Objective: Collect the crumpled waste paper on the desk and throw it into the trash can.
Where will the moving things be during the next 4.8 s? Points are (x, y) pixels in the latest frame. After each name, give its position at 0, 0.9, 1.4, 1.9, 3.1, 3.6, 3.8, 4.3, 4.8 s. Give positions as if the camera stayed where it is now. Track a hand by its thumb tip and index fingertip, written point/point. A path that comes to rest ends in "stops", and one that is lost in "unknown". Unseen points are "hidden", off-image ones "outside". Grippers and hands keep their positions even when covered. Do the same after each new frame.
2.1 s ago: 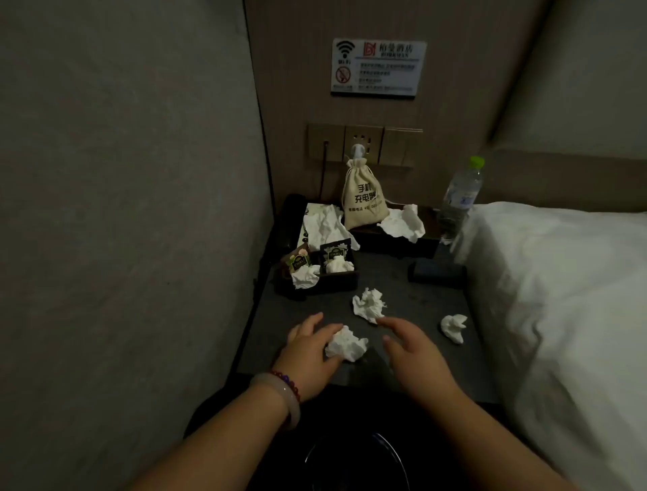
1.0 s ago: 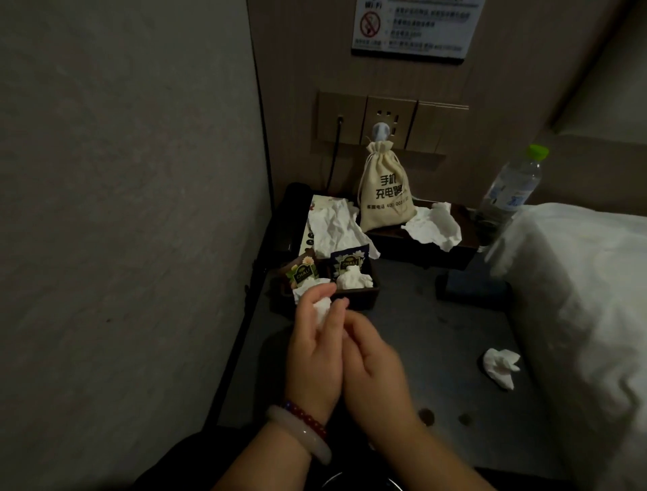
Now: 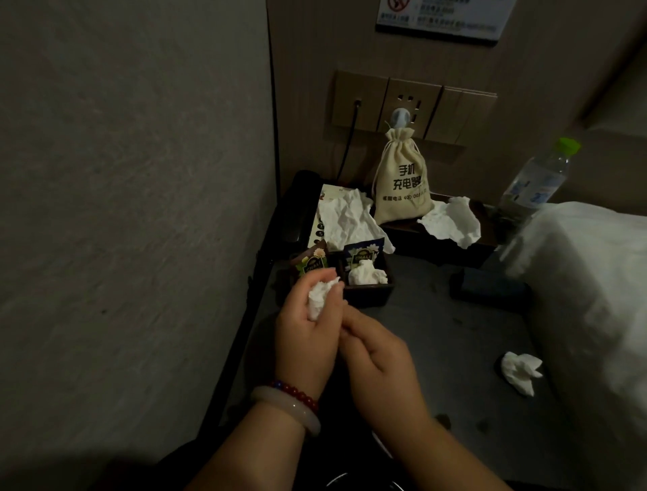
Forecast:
crumpled white tissue: (320, 298) (321, 289) (376, 316) (371, 320) (369, 300) (366, 296) (368, 292) (330, 281) (322, 288)
crumpled white tissue: (367, 274) (377, 256) hidden hidden hidden hidden hidden hidden hidden
wrinkled white tissue sheet: (452, 221) (452, 221) (452, 221) (452, 221) (447, 211) (445, 252) (402, 282) (359, 299) (357, 301)
left hand: (337, 282)/(341, 271) (334, 272)/(344, 287) (380, 298)/(396, 286) (383, 300)/(388, 316) (375, 289)/(388, 285) (378, 280)/(381, 278) (380, 279)/(385, 262) (353, 272)/(343, 252) (332, 288)/(334, 275)
right hand: (338, 329)/(312, 304) (388, 258)/(390, 256) (440, 337)/(426, 322) (499, 360)/(498, 328) (427, 229)/(428, 211) (475, 242)/(468, 223) (429, 266)/(419, 259) (364, 277)/(374, 256) (341, 226)/(346, 189)

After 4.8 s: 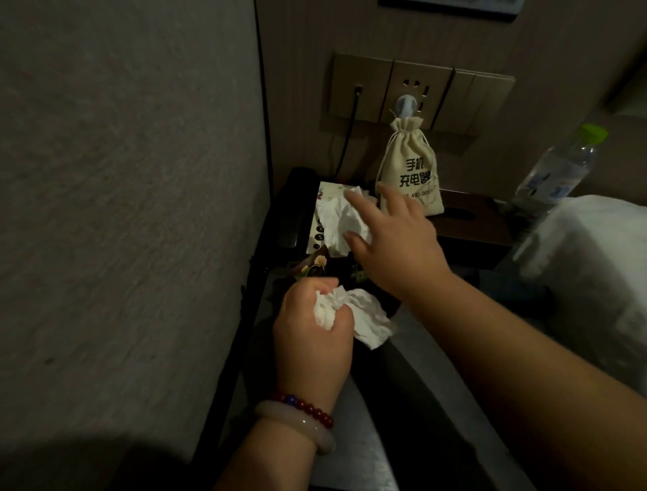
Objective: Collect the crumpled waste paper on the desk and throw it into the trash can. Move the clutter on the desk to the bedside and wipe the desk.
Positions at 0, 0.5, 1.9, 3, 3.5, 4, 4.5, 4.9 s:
crumpled white tissue: (330, 308) (330, 306) (371, 480) outside outside outside outside hidden
wrinkled white tissue sheet: (369, 319) (360, 314) outside hidden hidden hidden hidden hidden
dark tray with tea packets: (334, 275) (334, 275) (334, 275) (334, 275) (334, 275) (334, 275) (347, 286) (462, 285)
left hand: (338, 303)/(342, 290) (332, 297)/(331, 279) outside outside outside (369, 426)/(369, 386) (331, 308)/(320, 294) (434, 309)/(433, 298)
right hand: (347, 231)/(350, 188) (322, 219)/(351, 227) outside outside outside outside outside/(445, 444) (481, 337)/(518, 277)

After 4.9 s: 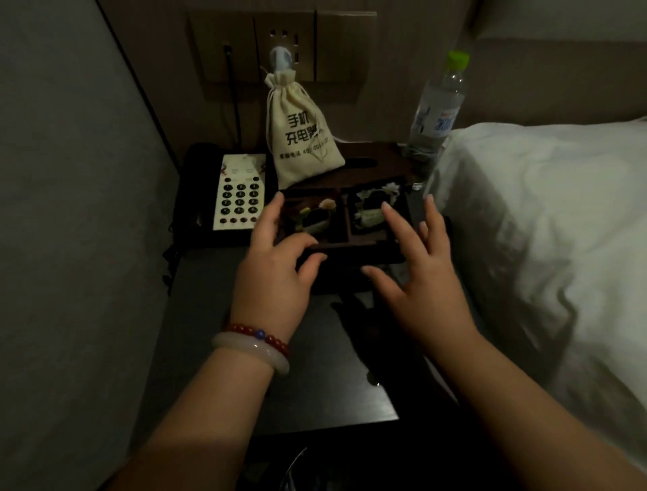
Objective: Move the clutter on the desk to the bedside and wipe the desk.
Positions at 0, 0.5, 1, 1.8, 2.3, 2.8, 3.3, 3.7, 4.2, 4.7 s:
dark tray with tea packets: (345, 228) (537, 144) (544, 112) (513, 106) stops
water bottle with green cap: (438, 114) (438, 114) (438, 114) (438, 114) (441, 133) (625, 127) (608, 143) (592, 128) (561, 126) (561, 126)
left hand: (319, 255)/(318, 246) (356, 232)/(348, 196) (340, 238)/(339, 215) (351, 247)/(355, 228) (370, 250)/(375, 229) (405, 262)/(410, 242) (399, 260)/(404, 242) (387, 254)/(391, 235) (353, 241)/(356, 223) (313, 226)/(317, 209)
right hand: (362, 272)/(375, 209) (534, 174)/(552, 166) (541, 121)/(563, 116) (416, 85)/(461, 27) (434, 103)/(457, 78) (635, 130)/outside (582, 164)/(594, 133) (543, 157)/(554, 136) (402, 206)/(402, 167) (278, 147)/(316, 85)

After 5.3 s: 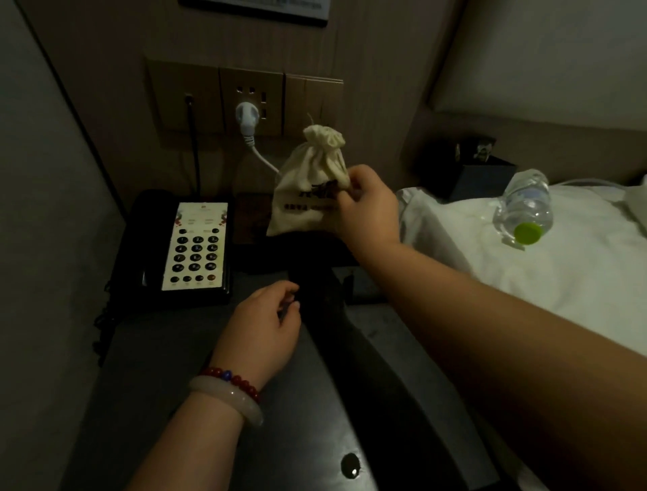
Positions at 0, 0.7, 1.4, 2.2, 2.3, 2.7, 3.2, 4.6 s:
beige drawstring pouch: (311, 187) (479, 120) (495, 135) (484, 158) stops
brown tissue box: (283, 238) (283, 238) (283, 238) (283, 238) (283, 238) (301, 226) (321, 204) (536, 235)
left hand: (296, 297)/(300, 275) (323, 305)/(324, 282) (315, 300)/(316, 277) (296, 295)/(296, 272) (293, 296)/(292, 272) (284, 294)/(285, 272) (274, 295)/(276, 272) (321, 307)/(319, 282)
right hand: (342, 192)/(335, 186) (509, 131)/(501, 125) (500, 154)/(551, 132) (294, 257)/(298, 209) (289, 267)/(295, 217) (303, 259)/(304, 215) (318, 239)/(331, 184) (520, 263)/(529, 207)

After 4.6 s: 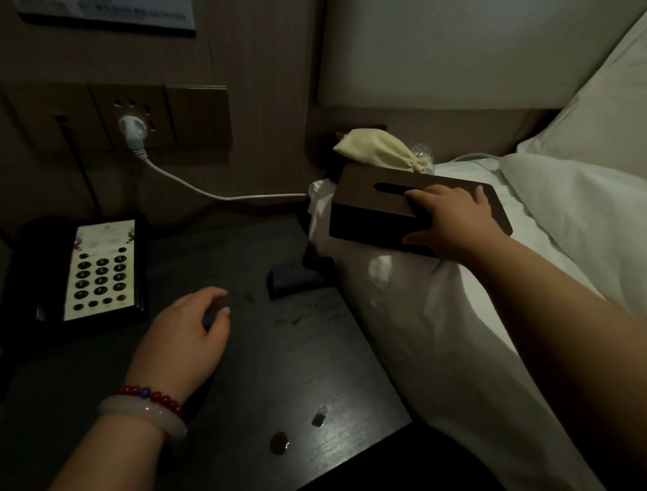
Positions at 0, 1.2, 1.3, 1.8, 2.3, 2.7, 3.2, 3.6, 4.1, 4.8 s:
brown tissue box: (412, 208) (427, 220) stops
black telephone with white keypad: (78, 275) (78, 275) (78, 275) (74, 275) (79, 273) (97, 278) (107, 280) (126, 258) (291, 160) (414, 157)
left hand: (228, 305)/(226, 282) (161, 304)/(159, 283) (130, 302)/(125, 280) (60, 307)/(24, 267) (62, 302)/(28, 260) (84, 303)/(54, 263) (94, 302)/(75, 260) (105, 280)/(92, 232) (271, 173)/(263, 114) (415, 168)/(407, 129)
right hand: (402, 234)/(404, 185) (220, 290)/(219, 240) (176, 322)/(177, 282) (80, 295)/(108, 247) (84, 281)/(114, 251) (118, 279)/(132, 254) (133, 284)/(146, 256) (153, 265)/(169, 233) (319, 167)/(335, 142) (444, 154)/(449, 145)

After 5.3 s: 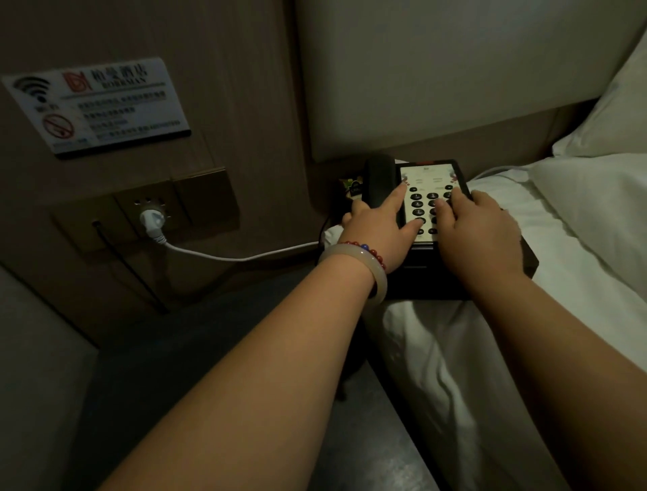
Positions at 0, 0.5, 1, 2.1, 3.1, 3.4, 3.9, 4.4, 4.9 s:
dark folded cloth: (320, 331) (320, 331) (320, 331) (202, 357) (253, 295) (126, 366) (85, 371) (192, 371) (229, 371)
left hand: (417, 217)/(402, 179) (326, 225)/(321, 189) (177, 418)/(180, 390) (162, 435)/(141, 402) (156, 435)/(138, 402) (143, 442)/(130, 406) (137, 448)/(133, 408) (138, 445)/(129, 410) (148, 444)/(134, 409)
right hand: (442, 198)/(450, 195) (400, 212)/(417, 178) (276, 404)/(275, 368) (194, 365)/(184, 348) (251, 303)/(248, 293) (139, 364)/(113, 357) (108, 374)/(86, 362) (202, 380)/(182, 364) (236, 387)/(219, 374)

